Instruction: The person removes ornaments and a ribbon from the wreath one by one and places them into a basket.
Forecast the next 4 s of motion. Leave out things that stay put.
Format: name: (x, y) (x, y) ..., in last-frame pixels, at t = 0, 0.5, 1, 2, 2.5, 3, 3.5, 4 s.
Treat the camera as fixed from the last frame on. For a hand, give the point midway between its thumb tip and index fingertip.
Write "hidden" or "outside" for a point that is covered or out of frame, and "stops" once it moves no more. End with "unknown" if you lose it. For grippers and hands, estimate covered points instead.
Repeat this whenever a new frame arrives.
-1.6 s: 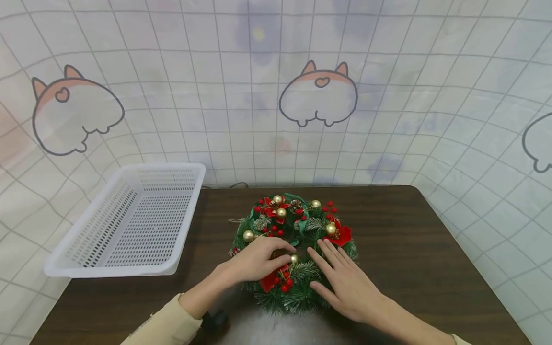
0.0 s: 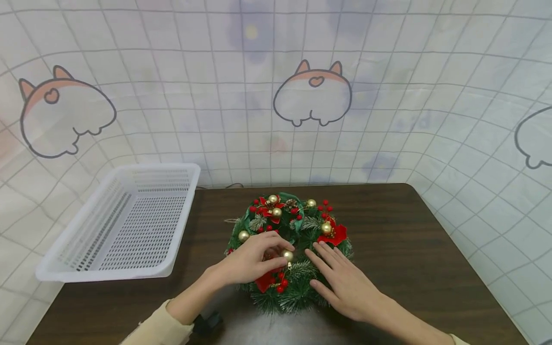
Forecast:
small gold ball ornament: (288, 256) (288, 259) (288, 265) (260, 254) (235, 237) (209, 221) (187, 215) (168, 214)
left hand: (290, 253) (289, 258) (289, 262) (262, 252) (238, 235) (213, 221) (192, 214) (174, 212)

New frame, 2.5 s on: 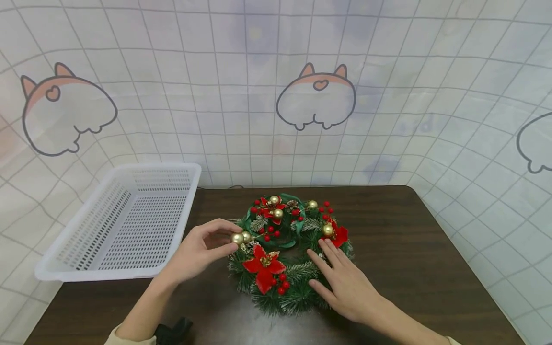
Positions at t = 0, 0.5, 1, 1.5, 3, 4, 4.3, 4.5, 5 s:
small gold ball ornament: (237, 239) (210, 222) (188, 216) (169, 214) (150, 222) hidden hidden hidden (170, 239)
left hand: (240, 237) (214, 222) (193, 215) (176, 213) (158, 216) (194, 219) (214, 223) (226, 228) (242, 234)

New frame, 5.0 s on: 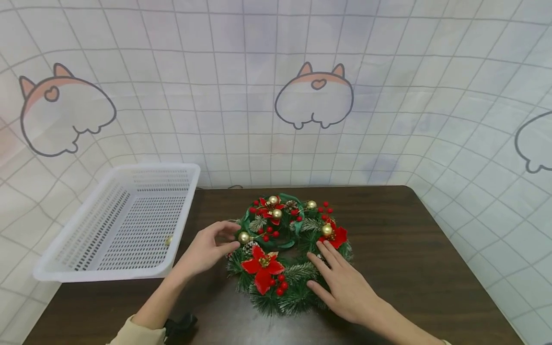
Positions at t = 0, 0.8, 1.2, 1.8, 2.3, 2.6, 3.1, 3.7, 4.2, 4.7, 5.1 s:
small gold ball ornament: (244, 238) (244, 237) (244, 236) (244, 236) (248, 234) (250, 233) (253, 230) (259, 226) (267, 226) (271, 228) (270, 232)
left hand: (241, 234) (247, 233) (248, 233) (249, 233) (252, 232) (254, 232) (258, 229) (264, 226) (271, 225) (275, 228) (274, 231)

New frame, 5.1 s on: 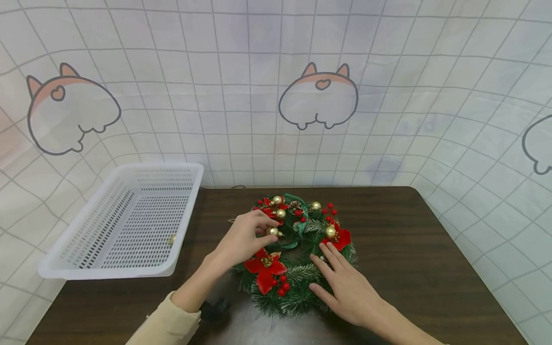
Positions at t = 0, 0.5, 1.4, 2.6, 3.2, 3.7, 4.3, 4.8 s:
small gold ball ornament: (273, 232) (259, 229) (229, 217) (184, 214) (162, 214) (167, 228) (155, 263) (155, 263)
left hand: (277, 231) (264, 227) (234, 215) (191, 211) (171, 210) (166, 215) (175, 213) (181, 211)

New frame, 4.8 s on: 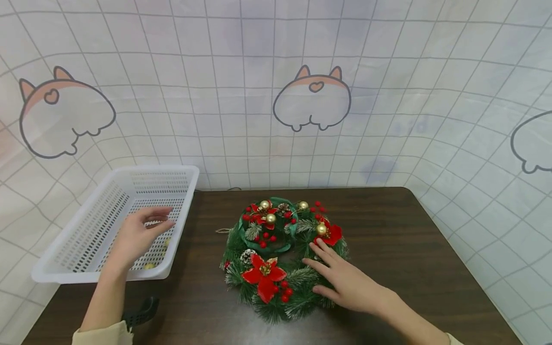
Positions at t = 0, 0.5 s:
right hand: (306, 269) (317, 249)

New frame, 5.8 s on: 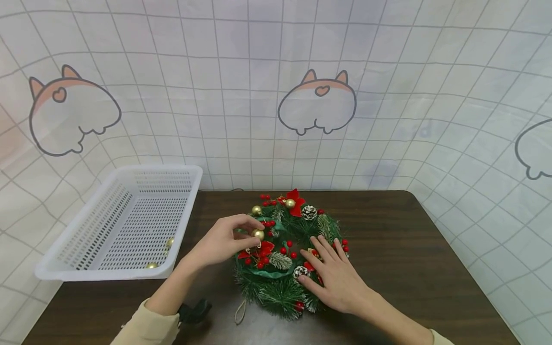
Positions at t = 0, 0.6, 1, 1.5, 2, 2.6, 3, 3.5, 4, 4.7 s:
small gold ball ornament: (259, 235) (263, 243) (266, 247) (270, 253) (273, 249) (274, 248) (273, 251) (276, 249) (269, 244) (244, 237)
left hand: (262, 233) (267, 241) (270, 247) (274, 251) (277, 247) (277, 244) (277, 248) (279, 247) (272, 241) (247, 234)

